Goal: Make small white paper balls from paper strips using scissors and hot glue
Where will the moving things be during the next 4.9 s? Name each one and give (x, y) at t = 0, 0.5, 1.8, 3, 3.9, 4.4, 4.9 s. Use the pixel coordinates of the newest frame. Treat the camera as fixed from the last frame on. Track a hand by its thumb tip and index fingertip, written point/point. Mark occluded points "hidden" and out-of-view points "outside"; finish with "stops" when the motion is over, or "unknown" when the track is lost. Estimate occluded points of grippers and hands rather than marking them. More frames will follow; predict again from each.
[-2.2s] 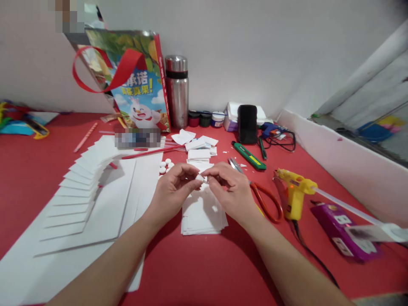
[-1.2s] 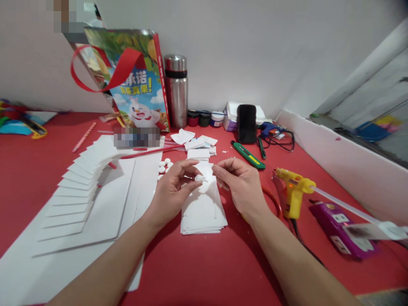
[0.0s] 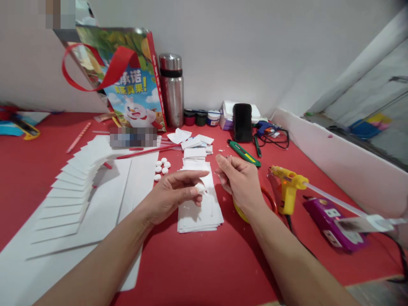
small white folded paper ball: (200, 189) (195, 181) (200, 197) (195, 182) (198, 180) (201, 185) (203, 186)
scissors with yellow and red handles: (245, 189) (245, 189) (245, 189) (245, 189) (259, 196) (228, 224) (226, 223)
left hand: (201, 191)/(206, 174) (195, 181)/(200, 166) (199, 195)/(212, 174) (195, 184)/(195, 179) (199, 186)/(195, 178) (202, 189)/(198, 182) (203, 192)/(200, 183)
right hand: (219, 156)/(219, 173) (209, 169)/(209, 173) (204, 168)/(209, 176) (226, 160)/(218, 155) (247, 204)/(248, 187) (215, 236)/(224, 205) (218, 230)/(221, 204)

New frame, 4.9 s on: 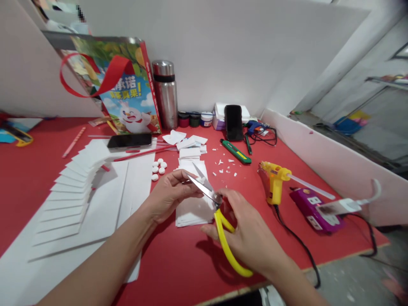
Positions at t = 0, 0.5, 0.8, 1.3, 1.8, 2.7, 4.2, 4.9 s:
small white folded paper ball: (198, 181) (199, 180) (201, 185) (202, 189) (198, 181) (198, 181) (198, 182) (195, 177)
scissors with yellow and red handles: (219, 212) (218, 211) (220, 216) (223, 223) (238, 189) (235, 196) (227, 207) (231, 204)
left hand: (198, 187)/(195, 179) (198, 187)/(195, 180) (202, 189)/(198, 183) (205, 192)/(200, 186) (198, 186)/(196, 178) (197, 180)/(195, 178) (197, 183)/(199, 176) (193, 178)/(193, 174)
right hand: (213, 221)/(216, 197) (210, 220)/(215, 197) (210, 224)/(218, 201) (215, 227)/(219, 216) (232, 191)/(243, 192) (227, 201)/(233, 189) (218, 211)/(226, 199) (220, 209)/(228, 196)

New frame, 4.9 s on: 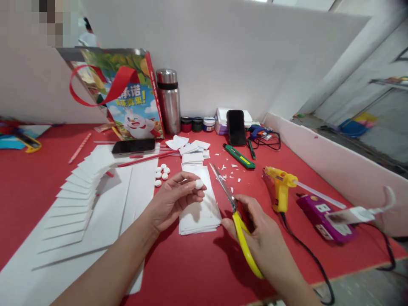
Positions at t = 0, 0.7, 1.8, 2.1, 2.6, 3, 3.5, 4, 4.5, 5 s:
small white folded paper ball: (199, 184) (199, 186) (201, 186) (201, 188) (196, 186) (198, 183) (202, 175) (209, 167) (202, 172) (197, 177)
scissors with yellow and red handles: (236, 212) (222, 216) (242, 193) (235, 195) stops
left hand: (197, 185)/(197, 180) (200, 186)/(198, 181) (198, 184)/(200, 183) (199, 186)/(201, 184) (198, 183)/(196, 185) (197, 179)/(197, 182) (185, 174)/(198, 176) (193, 182)/(192, 187) (201, 187)/(186, 208) (195, 182)/(195, 174)
right hand: (224, 217)/(232, 203) (216, 220)/(223, 200) (242, 194)/(247, 196) (223, 187)/(228, 183) (201, 189)/(196, 188) (201, 187)/(199, 184) (203, 178)/(204, 174) (209, 170)/(213, 166) (203, 176)/(206, 170) (200, 182)/(199, 176)

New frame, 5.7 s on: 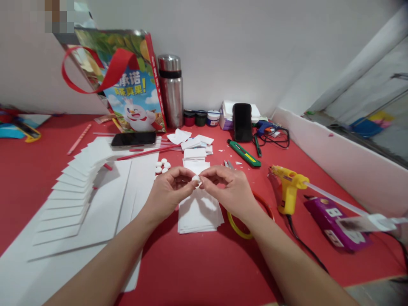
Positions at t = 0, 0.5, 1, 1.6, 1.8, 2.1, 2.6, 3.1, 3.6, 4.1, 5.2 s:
right hand: (201, 179)/(199, 181) (204, 177)/(201, 182) (203, 178)/(199, 180) (203, 178)/(200, 179) (204, 180)/(201, 181) (204, 179)/(201, 182) (204, 179)/(202, 182) (203, 181)/(201, 183) (205, 182)/(204, 185) (202, 184)/(202, 187) (241, 189)/(251, 206)

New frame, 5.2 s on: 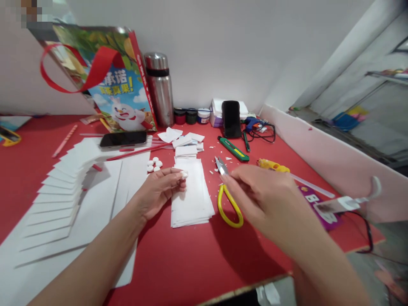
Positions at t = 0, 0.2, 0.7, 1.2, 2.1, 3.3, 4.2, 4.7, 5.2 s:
yellow hot glue gun: (273, 170) (273, 170) (277, 177) (230, 200) (230, 197) (235, 196) (268, 170) stops

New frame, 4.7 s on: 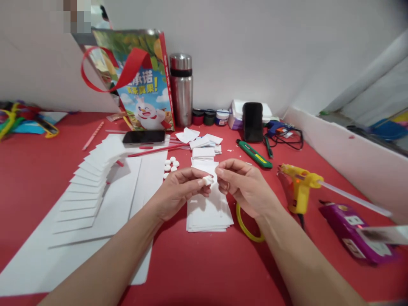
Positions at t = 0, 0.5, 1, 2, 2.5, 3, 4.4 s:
right hand: (217, 170)/(220, 172) (212, 176)/(215, 176) (211, 178)/(211, 179) (208, 181)/(210, 182) (210, 178)/(211, 181) (210, 180)/(211, 181) (209, 184)/(212, 182)

